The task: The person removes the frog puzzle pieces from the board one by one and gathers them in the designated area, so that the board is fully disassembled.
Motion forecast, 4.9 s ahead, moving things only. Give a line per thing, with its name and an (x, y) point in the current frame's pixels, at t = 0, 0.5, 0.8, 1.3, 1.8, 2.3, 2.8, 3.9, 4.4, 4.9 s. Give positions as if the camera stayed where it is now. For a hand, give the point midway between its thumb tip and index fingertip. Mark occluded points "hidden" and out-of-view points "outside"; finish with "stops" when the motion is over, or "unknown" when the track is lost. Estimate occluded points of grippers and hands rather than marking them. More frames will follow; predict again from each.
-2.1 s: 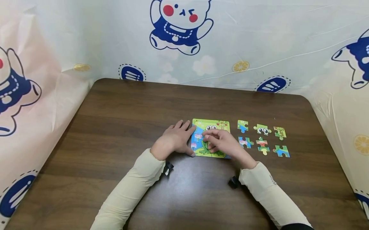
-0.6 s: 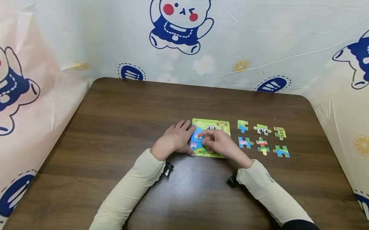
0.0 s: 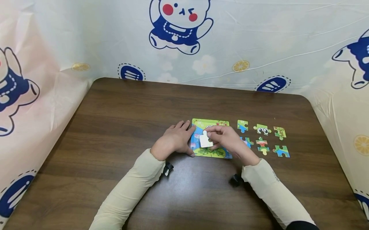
blue and green corner puzzle piece with pink lotus: (206, 141) (211, 133) (217, 129) (225, 123) (234, 124) (248, 125) (263, 130) (249, 159) (244, 160) (242, 162)
right hand: (201, 133) (208, 126) (212, 120) (221, 113) (230, 113) (245, 115) (260, 121) (245, 149) (246, 152) (249, 150)

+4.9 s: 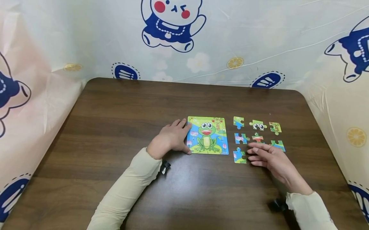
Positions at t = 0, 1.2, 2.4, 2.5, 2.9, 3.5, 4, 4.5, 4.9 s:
green puzzle piece with frog belly: (206, 144) (206, 144) (206, 144) (206, 144) (206, 144) (206, 144) (207, 143) (208, 133) (214, 127)
right hand: (245, 147) (204, 130) (202, 135) (201, 136) (201, 135) (202, 138) (202, 141) (205, 129) (209, 122)

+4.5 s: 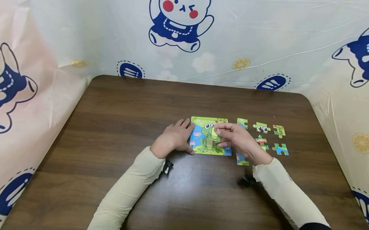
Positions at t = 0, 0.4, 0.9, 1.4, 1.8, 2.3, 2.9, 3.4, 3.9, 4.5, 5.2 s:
green puzzle piece with frog belly: (212, 134) (218, 128) (232, 119) (236, 119) (255, 121) (279, 127) (289, 131) (288, 132) (271, 146) (266, 157) (264, 157)
right hand: (209, 130) (214, 122) (227, 112) (233, 112) (253, 115) (278, 121) (287, 124) (286, 126) (270, 140) (263, 149) (273, 146)

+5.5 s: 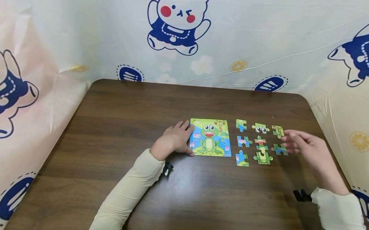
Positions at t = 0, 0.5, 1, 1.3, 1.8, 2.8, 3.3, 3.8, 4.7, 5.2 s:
blue and green corner puzzle piece with frog leg: (223, 148) (223, 148) (223, 148) (223, 148) (223, 148) (223, 148) (223, 148) (222, 147) (222, 143) (226, 126)
right hand: (281, 133) (289, 112) (253, 109) (244, 105) (237, 110) (218, 135) (217, 136) (217, 138) (217, 135) (220, 118)

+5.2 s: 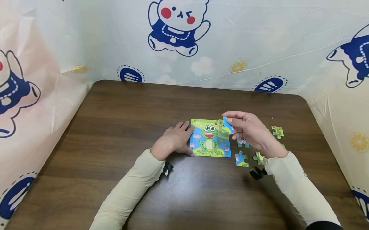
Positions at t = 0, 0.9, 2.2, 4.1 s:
blue and green corner puzzle piece with frog leg: (226, 127) (257, 124) (298, 132) hidden
right hand: (219, 118) (253, 116) (295, 125) unknown

